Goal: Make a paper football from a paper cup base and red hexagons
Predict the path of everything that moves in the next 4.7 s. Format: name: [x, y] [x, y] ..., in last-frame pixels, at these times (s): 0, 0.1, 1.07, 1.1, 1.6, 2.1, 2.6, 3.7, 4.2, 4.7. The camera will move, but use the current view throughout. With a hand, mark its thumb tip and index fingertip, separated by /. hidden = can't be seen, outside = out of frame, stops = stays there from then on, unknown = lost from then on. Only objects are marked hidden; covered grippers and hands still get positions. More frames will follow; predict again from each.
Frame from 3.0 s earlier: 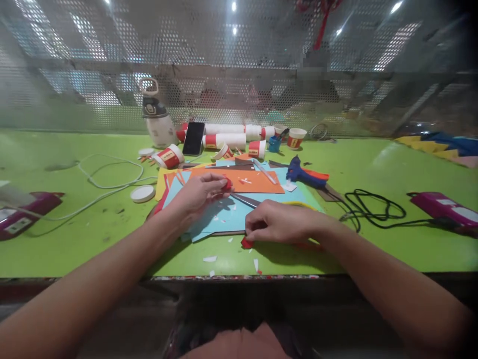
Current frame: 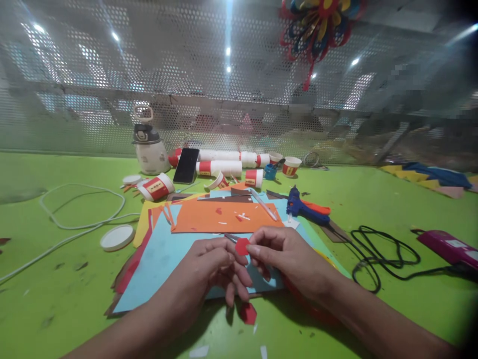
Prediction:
left hand: [237, 261]/[246, 269] [235, 253]/[247, 270] [245, 246]/[250, 272] [245, 246]/[251, 272] [236, 251]/[245, 246] [255, 263]/[250, 243] [252, 263]/[249, 245] [252, 263]/[250, 246] [239, 257]/[243, 248] [249, 255]/[244, 269]
right hand: [244, 252]/[251, 256] [244, 252]/[251, 257] [251, 256]/[252, 253] [250, 256]/[252, 253] [247, 258]/[251, 261] [254, 256]/[258, 259] [255, 251]/[260, 263] [255, 243]/[261, 263] [254, 251]/[260, 262] [250, 252]/[257, 265]

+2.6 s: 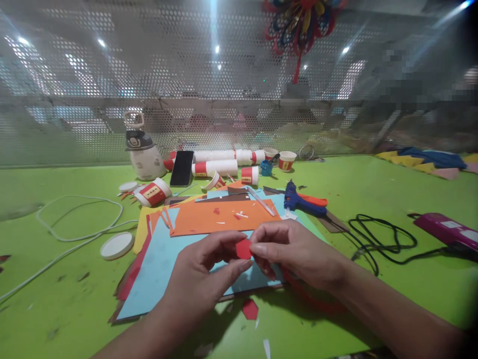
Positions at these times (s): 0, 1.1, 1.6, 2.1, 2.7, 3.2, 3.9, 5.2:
red paper hexagon: [243, 249] [244, 251] [246, 248] [244, 252] [261, 217] [265, 213] [264, 213] [246, 238]
white paper cup base: [117, 245] [117, 245] [117, 245] [117, 245] [117, 245] [119, 247] [132, 236] [239, 240]
left hand: [249, 260]/[246, 243] [249, 260]/[246, 244] [236, 255]/[240, 246] [245, 252]/[241, 266] [114, 181]/[122, 187] [115, 252]/[112, 232] [141, 241]/[135, 208] [243, 260]/[230, 203]
right hand: [251, 248]/[256, 259] [249, 241]/[258, 260] [249, 249]/[257, 259] [246, 249]/[254, 261] [261, 216]/[268, 225] [263, 209]/[270, 217] [264, 211]/[272, 218] [247, 234]/[252, 244]

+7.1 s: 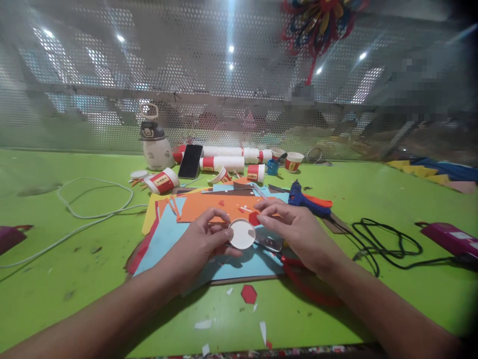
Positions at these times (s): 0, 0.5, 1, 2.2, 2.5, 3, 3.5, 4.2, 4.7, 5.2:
red paper hexagon: [254, 218] [240, 235] [237, 230] [225, 219] [222, 218] [220, 214] [221, 214] stops
white paper cup base: [242, 234] [248, 240] [246, 234] [232, 226] [230, 224] stops
blue hot glue gun: [302, 199] [302, 199] [302, 199] [313, 178] [315, 171] [300, 189] [308, 212] [280, 225] [277, 223] [277, 222]
left hand: [240, 229]/[230, 222] [243, 249]/[246, 241] [240, 228]/[239, 239] [230, 217]/[227, 226] [226, 215]/[222, 224] [222, 210]/[219, 220] [222, 212]/[220, 221] stops
right hand: [259, 217]/[262, 226] [245, 234]/[247, 241] [263, 207]/[260, 212] [306, 183]/[307, 181] [310, 173]/[296, 184] [309, 191]/[293, 214] [309, 219]/[293, 229] [282, 232]/[280, 245] [275, 228]/[277, 244] [275, 230]/[277, 244]

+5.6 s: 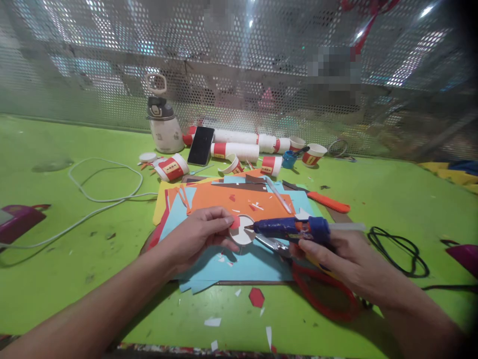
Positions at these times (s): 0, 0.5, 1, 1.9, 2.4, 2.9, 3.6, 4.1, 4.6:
blue hot glue gun: [295, 229] [293, 231] [290, 232] [289, 235] [289, 236] [289, 234] [338, 189] [317, 200] [321, 203]
right hand: [297, 243]/[296, 257] [292, 243]/[296, 261] [290, 246]/[298, 265] [291, 247]/[310, 270] [290, 248]/[311, 271] [293, 246]/[312, 269] [328, 196]/[326, 197] [315, 199]/[316, 194] [271, 216]/[262, 222]

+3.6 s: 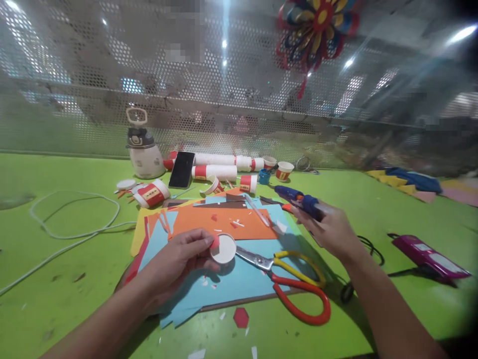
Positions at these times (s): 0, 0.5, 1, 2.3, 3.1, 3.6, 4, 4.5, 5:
red paper hexagon: [215, 242] [216, 247] [216, 247] [231, 251] [226, 252] [224, 251] [224, 255] stops
blue hot glue gun: [300, 201] [290, 212] stops
left hand: [218, 240]/[216, 248] [216, 239]/[213, 250] [221, 242]/[218, 252] [227, 254]/[219, 250] [226, 249]/[220, 238] [225, 249]/[217, 237] [225, 249]/[220, 242] stops
right hand: [293, 209]/[294, 209] [288, 211]/[289, 206] [245, 232]/[239, 239] [239, 246]/[236, 258] [234, 248]/[234, 257] [234, 250]/[236, 255] [229, 255]/[233, 261] [229, 256]/[231, 262] [230, 255]/[229, 264]

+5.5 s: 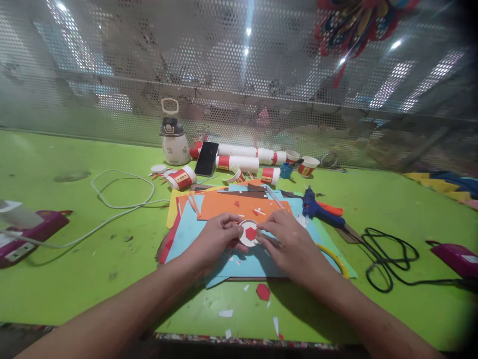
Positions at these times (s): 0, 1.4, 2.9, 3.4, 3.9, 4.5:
left hand: [246, 229]/[245, 222] [254, 241]/[249, 227] [255, 241]/[247, 227] [254, 241]/[246, 228] [254, 241]/[245, 229] [249, 236]/[244, 226]
right hand: [261, 235]/[257, 233] [260, 230]/[256, 221] [259, 233]/[253, 230] stops

